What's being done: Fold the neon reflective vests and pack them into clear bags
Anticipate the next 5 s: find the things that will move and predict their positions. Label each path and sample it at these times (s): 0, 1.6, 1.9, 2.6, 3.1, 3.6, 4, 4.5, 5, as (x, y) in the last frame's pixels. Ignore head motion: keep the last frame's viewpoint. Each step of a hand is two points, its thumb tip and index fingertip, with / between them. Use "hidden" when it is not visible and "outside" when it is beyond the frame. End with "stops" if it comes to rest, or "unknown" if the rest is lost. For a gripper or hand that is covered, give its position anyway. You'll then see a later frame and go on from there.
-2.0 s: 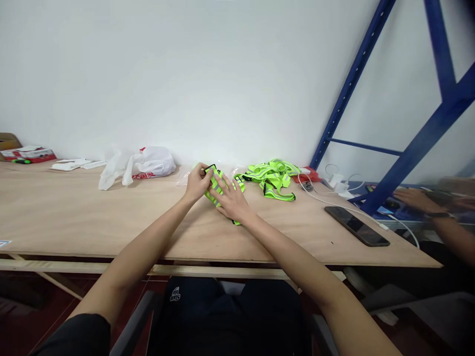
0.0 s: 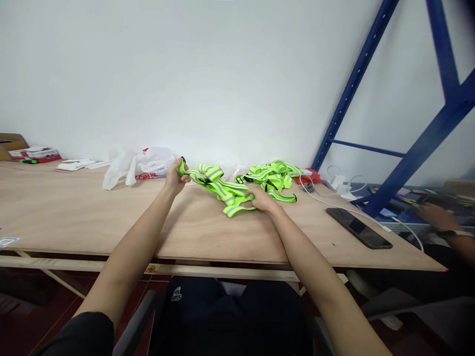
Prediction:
neon reflective strap vest: (225, 191) (224, 197) (224, 196) (220, 180) (222, 195) (223, 197) stops
left hand: (182, 155)/(183, 164) (212, 198)/(209, 199) (213, 200)/(212, 197) (202, 169)/(198, 165) (227, 195)/(229, 180) (230, 200)/(232, 183) (230, 191)/(232, 186) (231, 194)/(229, 194) (231, 192)/(228, 193)

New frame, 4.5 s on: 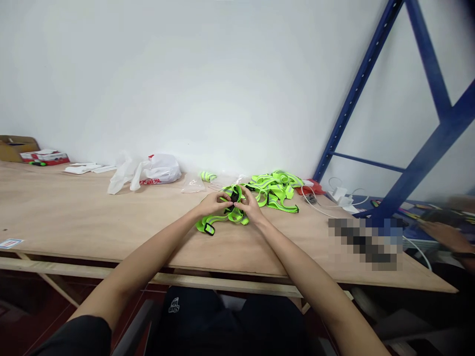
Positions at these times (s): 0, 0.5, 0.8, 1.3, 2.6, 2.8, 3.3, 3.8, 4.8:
neon reflective strap vest: (228, 208) (225, 208) (228, 204) (222, 204) (233, 199) (235, 200) (234, 207) (230, 209) (243, 202)
left hand: (234, 203)/(231, 203) (233, 201)/(230, 202) (233, 207)/(232, 201) (227, 211)/(227, 205) (206, 180)/(208, 181) (228, 207)/(227, 188) (230, 210)/(232, 193) (229, 191)/(227, 183) (216, 194)/(220, 184)
right hand: (233, 202)/(235, 184) (232, 206)/(228, 186) (239, 205)/(235, 184) (237, 206)/(226, 197) (262, 189)/(261, 191) (244, 200)/(242, 199) (241, 199)/(242, 191) (236, 195)/(230, 193) (250, 184)/(249, 180)

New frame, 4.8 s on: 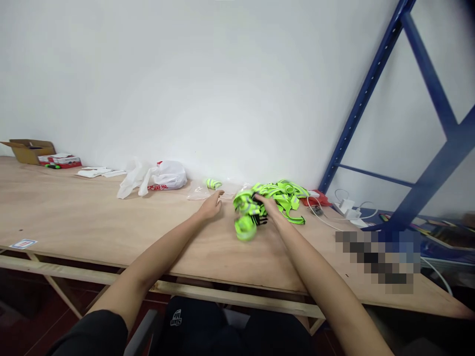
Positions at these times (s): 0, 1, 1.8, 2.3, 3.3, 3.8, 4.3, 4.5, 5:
neon reflective strap vest: (249, 211) (262, 192) (262, 192) hidden hidden hidden hidden hidden hidden
neon reflective strap vest: (214, 184) (211, 182) (219, 138) (244, 210) (241, 211) (243, 219) (234, 218) (224, 206) (221, 206)
clear plastic bag: (214, 184) (213, 182) (220, 135) (244, 212) (243, 209) (244, 222) (240, 222) (240, 222) (239, 219)
left hand: (222, 202)/(226, 191) (217, 192)/(218, 189) (228, 149)/(215, 125) (234, 218)/(245, 193) (241, 204)/(235, 208) (247, 207)/(245, 211) (248, 208)/(246, 211) (248, 209)/(247, 212) (245, 206)/(243, 210)
right hand: (256, 192)/(255, 188) (249, 213)/(246, 213) (249, 214)/(246, 213) (252, 201)/(250, 203) (247, 208)/(255, 213) (245, 220)/(238, 205) (242, 223)/(235, 209) (239, 221)/(236, 215) (237, 218)/(234, 215)

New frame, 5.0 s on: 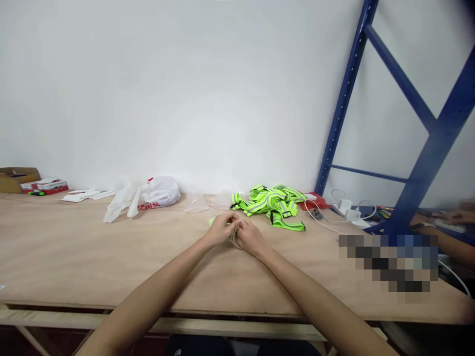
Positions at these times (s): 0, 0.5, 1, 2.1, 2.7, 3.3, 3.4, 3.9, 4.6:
neon reflective strap vest: (215, 222) (237, 212) (240, 214) (254, 205) (242, 221) (236, 218) (233, 216) (236, 223) (244, 225)
clear plastic bag: (233, 237) (234, 213) (223, 214) (210, 216) (205, 203) stops
left hand: (240, 221)/(239, 225) (226, 210)/(227, 210) (215, 204)/(218, 207) (197, 208)/(193, 209) (233, 214)/(234, 212) (229, 208)/(223, 212) (220, 200)/(215, 204) (177, 183)/(171, 192) (237, 232)/(235, 219)
right hand: (234, 234)/(231, 231) (246, 219)/(244, 216) (250, 215)/(248, 215) (265, 210)/(265, 210) (253, 218)/(249, 214) (250, 224)/(250, 211) (257, 220)/(257, 209) (297, 207)/(296, 206) (276, 202)/(271, 205)

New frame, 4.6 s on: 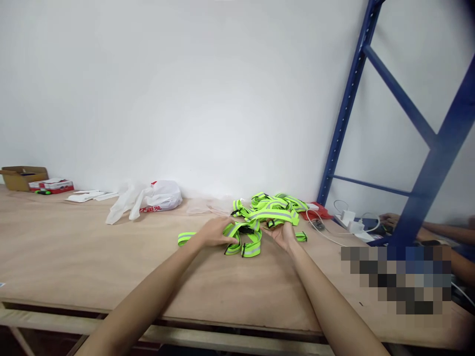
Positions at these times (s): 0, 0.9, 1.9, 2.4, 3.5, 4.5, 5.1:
neon reflective strap vest: (243, 232) (234, 235) (230, 238) (232, 239) (229, 228) (241, 255) (258, 208)
left hand: (237, 239)/(235, 227) (207, 212)/(203, 207) (236, 241)/(225, 238) (231, 236)/(230, 225) (190, 197)/(189, 197) (243, 252)/(242, 218) (237, 242)/(239, 227)
right hand: (277, 210)/(271, 214) (273, 219)/(279, 216) (239, 244)/(238, 236) (242, 243)/(240, 233) (300, 207)/(298, 207) unknown

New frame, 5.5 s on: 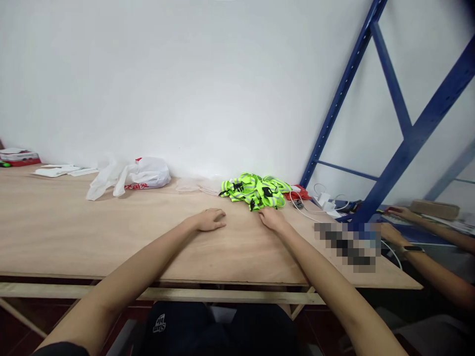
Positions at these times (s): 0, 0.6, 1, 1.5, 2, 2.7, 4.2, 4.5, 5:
neon reflective strap vest: (261, 194) (261, 194) (261, 194) (261, 194) (263, 197) (274, 137) (215, 223) (217, 226) (213, 221)
left hand: (226, 225)/(226, 217) (221, 216)/(217, 208) (222, 219)/(219, 209) (235, 228)/(236, 215) (233, 221)/(235, 221) (234, 215)/(234, 191) (158, 197)/(149, 200) (203, 199)/(201, 198) (217, 223)/(228, 214)
right hand: (256, 215)/(255, 216) (245, 221)/(242, 217) (239, 223)/(238, 213) (233, 219)/(231, 216) (270, 195)/(272, 190) (296, 85)/(293, 84) (300, 198)/(304, 200) (282, 203)/(286, 205) (278, 205)/(279, 203)

